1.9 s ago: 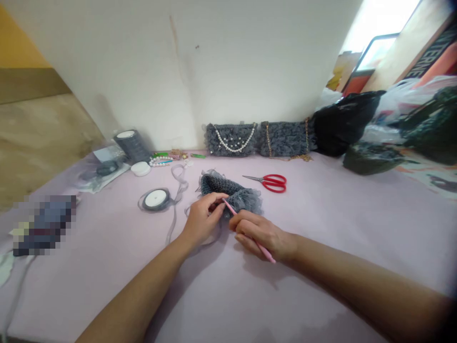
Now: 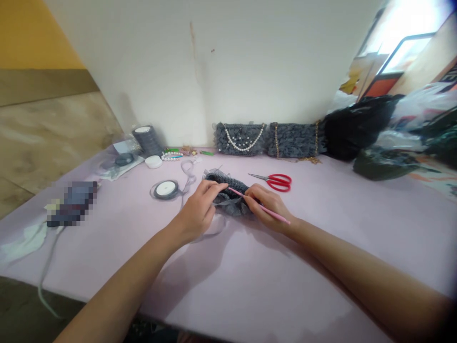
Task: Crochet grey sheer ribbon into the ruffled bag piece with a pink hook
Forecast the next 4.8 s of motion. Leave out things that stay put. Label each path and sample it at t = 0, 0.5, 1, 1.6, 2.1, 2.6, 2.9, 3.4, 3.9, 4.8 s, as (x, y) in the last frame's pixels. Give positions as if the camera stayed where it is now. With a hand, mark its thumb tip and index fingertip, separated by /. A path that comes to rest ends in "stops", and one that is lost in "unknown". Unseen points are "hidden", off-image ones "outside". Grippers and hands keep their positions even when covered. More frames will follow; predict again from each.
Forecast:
grey ruffled crochet bag piece: (228, 194) (233, 197) (233, 191) (240, 179) (231, 208) (228, 204) (230, 197) (232, 197) (232, 198) (235, 192)
pink crochet hook: (258, 205) (265, 202) (266, 199) (278, 192) (261, 213) (259, 214) (259, 211) (257, 210) (261, 213) (263, 196)
grey sheer ribbon strand: (214, 225) (184, 198) (159, 179) (181, 205) (176, 213) (176, 213) (176, 213) (177, 213) (171, 209) (167, 209)
left hand: (210, 203)/(229, 187) (167, 164)/(180, 158) (151, 151)/(139, 165) (193, 174)/(192, 167) (241, 212)/(241, 196) (240, 208)/(242, 195) (237, 202)/(244, 192) (227, 198)/(226, 185) (249, 175)/(254, 174) (230, 192)/(225, 191)
right hand: (247, 198)/(249, 206) (251, 193)/(256, 202) (254, 189)/(261, 198) (263, 179)/(267, 187) (246, 204)/(250, 209) (245, 204)/(250, 209) (245, 202)/(252, 208) (245, 201)/(251, 209) (246, 199)/(249, 205) (252, 187)/(255, 198)

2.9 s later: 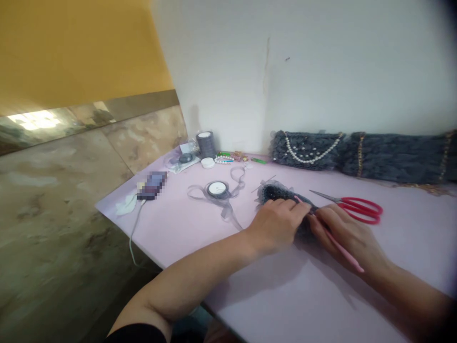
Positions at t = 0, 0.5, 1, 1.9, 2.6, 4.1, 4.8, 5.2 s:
grey ruffled crochet bag piece: (291, 210) (294, 210) (293, 212) (296, 206) (292, 217) (296, 222) stops
pink crochet hook: (330, 235) (328, 233) (332, 239) (337, 219) (337, 235) (340, 226) stops
grey sheer ribbon strand: (228, 212) (230, 211) (227, 206) (219, 205) (227, 207) (229, 206) (224, 206) (225, 206)
left hand: (299, 217)/(309, 209) (290, 210)/(288, 196) (323, 190)/(329, 190) (290, 204)/(283, 202) (299, 206)/(293, 185) (302, 222)/(286, 181) (288, 221)/(289, 187) (288, 219)/(287, 186)
right hand: (312, 220)/(319, 229) (310, 219)/(318, 230) (312, 217)/(314, 224) (323, 205)/(324, 219) (315, 217)/(317, 226) (325, 211)/(311, 225) (318, 210)/(308, 227) (317, 212)/(311, 229)

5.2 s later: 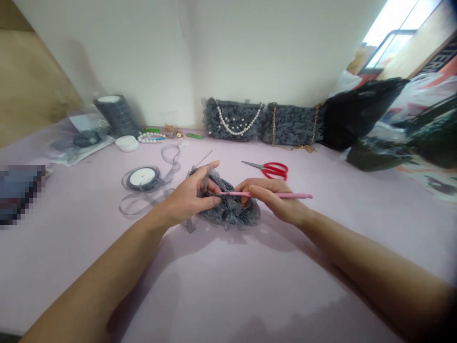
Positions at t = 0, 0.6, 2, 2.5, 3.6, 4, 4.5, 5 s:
grey ruffled crochet bag piece: (228, 205) (228, 200) (216, 183) (224, 203) (234, 209) (225, 207) (224, 209) (233, 219)
pink crochet hook: (266, 194) (273, 189) (263, 219) (253, 218) (255, 211) (257, 213) (266, 205) (256, 204)
grey sheer ribbon strand: (149, 203) (150, 201) (150, 200) (150, 205) (159, 203) (154, 201) (149, 200) (154, 201)
left hand: (222, 201)/(219, 163) (224, 198)/(220, 162) (216, 192)/(220, 161) (234, 194)/(223, 171) (240, 200)/(231, 176) (229, 197)/(220, 170) (222, 200)/(226, 175) (235, 195)/(226, 166)
right hand: (247, 187)/(243, 206) (251, 181)/(242, 200) (240, 200)/(235, 207) (237, 203)/(243, 208) (241, 205)/(247, 210) (240, 207)/(241, 211) (244, 198)/(239, 208) (238, 193)/(250, 205)

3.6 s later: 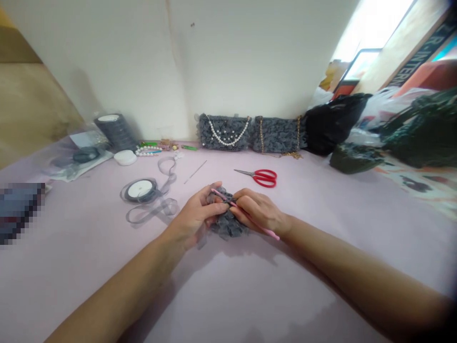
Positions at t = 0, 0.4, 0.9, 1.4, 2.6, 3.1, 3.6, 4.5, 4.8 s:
grey ruffled crochet bag piece: (227, 214) (219, 213) (218, 215) (226, 224) (210, 234) (231, 233) (232, 223) (228, 224) (224, 218)
pink crochet hook: (246, 214) (248, 216) (254, 208) (246, 208) (246, 218) (254, 211) (251, 198) (253, 201) (260, 198)
grey sheer ribbon strand: (157, 212) (153, 210) (147, 210) (152, 210) (146, 208) (155, 210) (159, 210) (157, 210) (154, 209)
left hand: (232, 205)/(224, 184) (222, 203)/(214, 179) (216, 206)/(219, 183) (227, 201)/(218, 175) (211, 204)/(218, 188) (228, 213)/(231, 202) (227, 202)/(224, 181) (227, 213)/(216, 175) (221, 210)/(210, 171)
right hand: (233, 209)/(238, 215) (232, 211)/(233, 216) (235, 203)/(231, 212) (230, 199)/(241, 210) (230, 215)/(233, 220) (233, 202)/(238, 213) (232, 189)/(246, 204) (236, 193)/(243, 210) (239, 191)/(234, 208)

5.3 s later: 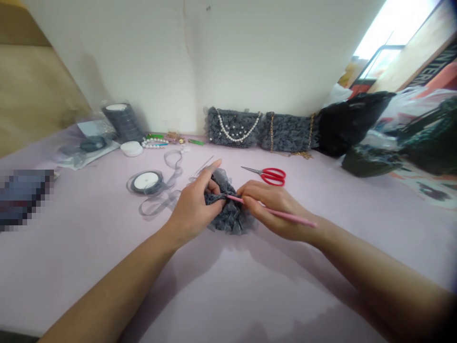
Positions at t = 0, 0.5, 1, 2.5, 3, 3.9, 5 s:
grey ruffled crochet bag piece: (226, 206) (234, 218) (224, 218) (221, 239) (209, 241) (242, 219) (237, 223)
pink crochet hook: (271, 211) (256, 212) (274, 206) (260, 217) (261, 217) (267, 195) (262, 198)
grey sheer ribbon strand: (162, 202) (168, 203) (162, 199) (166, 201) (164, 193) (169, 204) (171, 202)
left hand: (224, 200)/(221, 162) (237, 200)/(230, 178) (223, 199)/(224, 176) (233, 202)/(229, 177) (217, 202)/(227, 184) (238, 197)/(230, 177) (241, 211)/(228, 170)
right hand: (244, 200)/(247, 214) (242, 205)/(246, 212) (250, 198)/(240, 206) (241, 210)/(245, 214) (242, 211)/(245, 217) (244, 184)/(256, 204) (246, 188)/(250, 207)

